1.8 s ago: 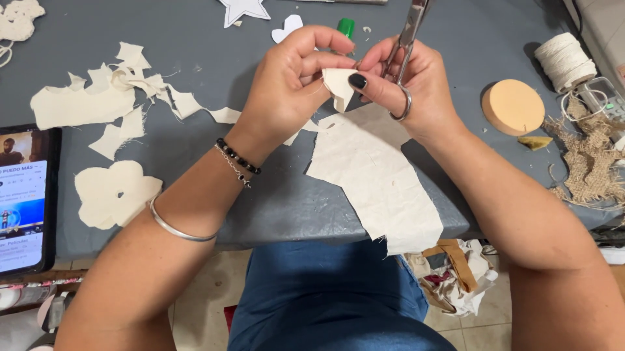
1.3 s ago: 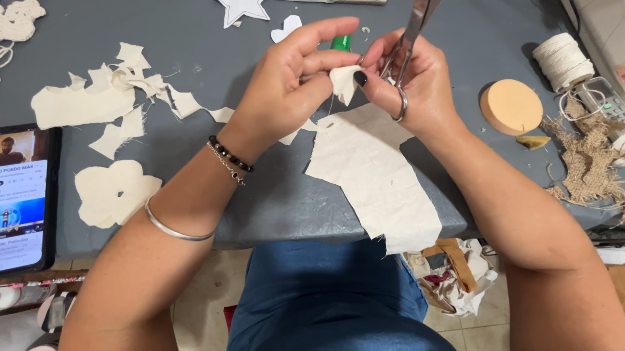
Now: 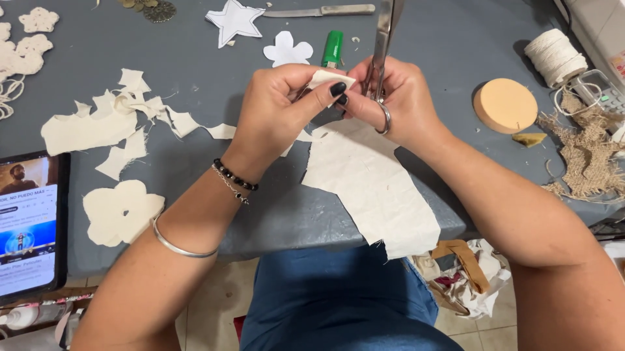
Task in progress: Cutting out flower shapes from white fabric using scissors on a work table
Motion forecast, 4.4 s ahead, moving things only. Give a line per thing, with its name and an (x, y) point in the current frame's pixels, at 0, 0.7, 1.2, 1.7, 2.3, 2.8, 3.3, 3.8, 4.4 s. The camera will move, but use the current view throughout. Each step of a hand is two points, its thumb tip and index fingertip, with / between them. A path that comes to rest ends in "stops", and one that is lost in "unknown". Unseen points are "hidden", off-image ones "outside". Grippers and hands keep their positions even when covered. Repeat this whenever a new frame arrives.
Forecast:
metal scissors: (381, 49) (337, 80) (336, 78) (335, 79) (329, 76) (331, 77) (337, 137) (341, 154) (341, 155)
white fabric flower: (330, 81) (299, 56) (293, 58) (294, 67) (288, 56) (281, 52) (295, 55) (308, 58) (323, 78)
left hand: (340, 86)/(349, 82) (312, 59)/(315, 59) (313, 64)/(312, 69) (314, 67)/(313, 71) (308, 58)/(310, 56) (299, 51)/(302, 52) (223, 20)/(224, 25) (293, 86)/(308, 21) (322, 88)/(330, 48)
right hand: (341, 93)/(352, 90) (323, 146)/(351, 104) (323, 137)/(357, 104) (325, 136)/(357, 104) (321, 136)/(355, 114) (325, 137)/(357, 119) (378, 188)/(341, 122) (387, 177)/(344, 135) (341, 96)/(344, 81)

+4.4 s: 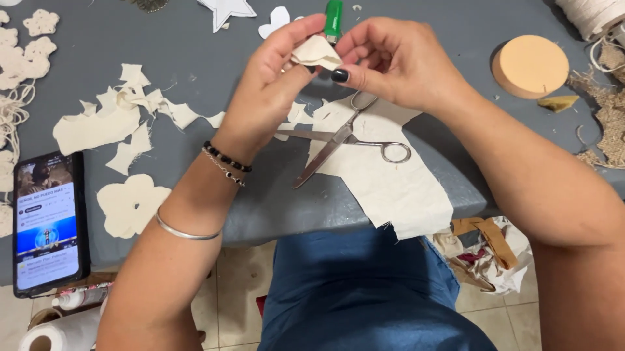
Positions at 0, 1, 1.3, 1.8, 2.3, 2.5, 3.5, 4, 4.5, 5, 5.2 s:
metal scissors: (342, 136) (342, 136) (342, 136) (342, 136) (342, 136) (342, 136) (340, 136) (343, 127) (342, 107) (357, 49) (335, 63)
white fabric flower: (316, 54) (335, 62) (334, 59) (328, 61) (312, 46) (313, 46) (279, 44) (248, 29) (143, 11) (217, 12) (233, 21)
left hand: (315, 65)/(321, 20) (316, 63)/(331, 31) (312, 70)/(326, 26) (316, 55)/(317, 27) (295, 35)/(295, 16) (294, 35)/(292, 18) (301, 43)/(279, 0) (272, 15)/outside outside outside (258, 7)/outside
right hand: (337, 72)/(340, 55) (357, 30)/(364, 52) (362, 22)/(366, 51) (354, 60)/(353, 60) (357, 29)/(360, 44) (356, 35)/(352, 46) (384, 132)/(359, 107) (370, 107)/(355, 101) (374, 117)/(346, 93) (343, 103)/(352, 78) (335, 119)/(337, 106)

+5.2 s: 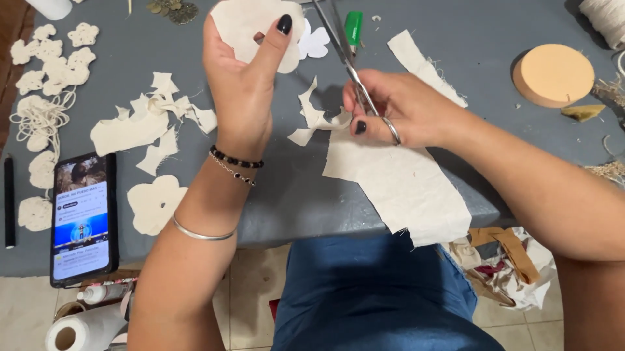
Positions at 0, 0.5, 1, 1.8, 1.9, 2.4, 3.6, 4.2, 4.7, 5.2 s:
metal scissors: (352, 70) (359, 62) (338, 69) (340, 66) (339, 65) (339, 65) (341, 65) (341, 65) (343, 64) (345, 60)
white fabric flower: (257, 32) (237, 29) (281, 43) (281, 49) (280, 48) (277, 47) stops
left hand: (281, 19)/outside (262, 20)/outside (305, 40)/(272, 14) (307, 43)/(274, 20) (306, 43)/(275, 21) (301, 41)/(268, 15) (303, 39)/(269, 15) (304, 38)/(274, 12) (305, 40)/(275, 10) (304, 34)/(273, 1)
right hand: (351, 124)/(353, 112) (355, 114)/(359, 107) (342, 135)/(355, 123) (333, 127)/(354, 117) (333, 127)/(354, 117) (335, 126)/(361, 117) (337, 125)/(359, 116) (342, 130)/(362, 117) stops

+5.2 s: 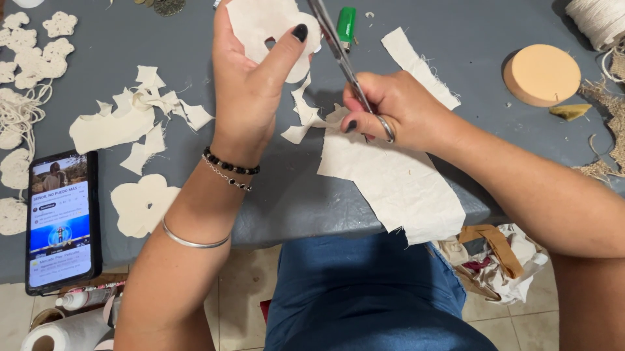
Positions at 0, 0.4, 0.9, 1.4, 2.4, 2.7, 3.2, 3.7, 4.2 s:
metal scissors: (342, 57) (400, 31) (401, 26) (368, 51) (343, 65) (341, 62) (355, 57) (386, 42) (397, 40)
white fabric flower: (270, 37) (330, 91) (328, 65) (312, 64) (296, 59) (291, 57) (301, 64) (326, 103) (329, 92)
left hand: (302, 28)/outside (336, 96)/(337, 64) (338, 65)/(327, 32) (329, 50)/(333, 51) (309, 47)/(313, 57) (301, 47)/(309, 52) (320, 52)/(324, 61) (341, 99)/(337, 57) (329, 66)/(345, 52)
right hand: (339, 124)/(361, 116) (354, 76)/(368, 50) (355, 73)/(376, 55) (353, 98)/(354, 88) (342, 130)/(358, 114) (339, 128)/(360, 113) (348, 116)/(356, 109) (348, 88)/(368, 74) (350, 82)/(372, 63)

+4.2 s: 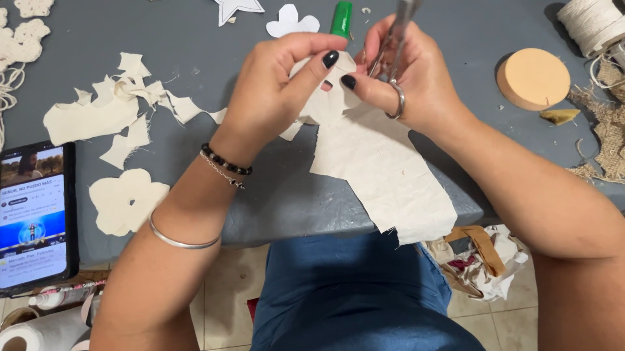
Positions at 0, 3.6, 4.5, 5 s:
metal scissors: (396, 34) (400, 60) hidden hidden
white fabric flower: (325, 86) (116, 186) stops
large white fabric piece: (381, 171) (348, 151) (338, 134) (316, 114)
curved white fabric scrap: hidden (284, 93) (254, 89) (234, 85)
left hand: (327, 58)/(343, 44) (253, 101)/(261, 103) (285, 107)/(284, 143) (258, 120)/(262, 140)
right hand: (347, 76)/(370, 57) (547, 121)/(547, 120) (437, 150)/(436, 149) unknown

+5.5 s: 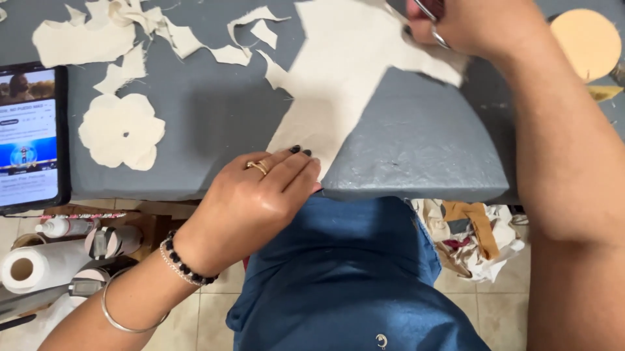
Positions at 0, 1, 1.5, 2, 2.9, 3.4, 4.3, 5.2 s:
metal scissors: (422, 10) (363, 45) (361, 48) (365, 44) (403, 52) (395, 57) hidden hidden
white fabric flower: (122, 131) (129, 143) (125, 135) (287, 148) (350, 63) (342, 94) (335, 100) (346, 112)
large white fabric piece: (342, 63) (347, 95) (341, 100) (352, 93) (370, 100) (368, 93) (359, 87) (393, 88)
left hand: (312, 171)/(306, 172) (125, 174)/(133, 141) (93, 148)/(114, 129) (286, 168)/(299, 164) (334, 80)/(336, 82) (325, 113)/(338, 109) (329, 104)/(305, 69) (375, 90)/(386, 64)
right hand: (423, 30)/(423, 22) (370, 93)/(392, 69) (368, 95)/(389, 72) (369, 93)/(395, 71) (379, 61)/(391, 65) (378, 66)/(388, 64) unknown

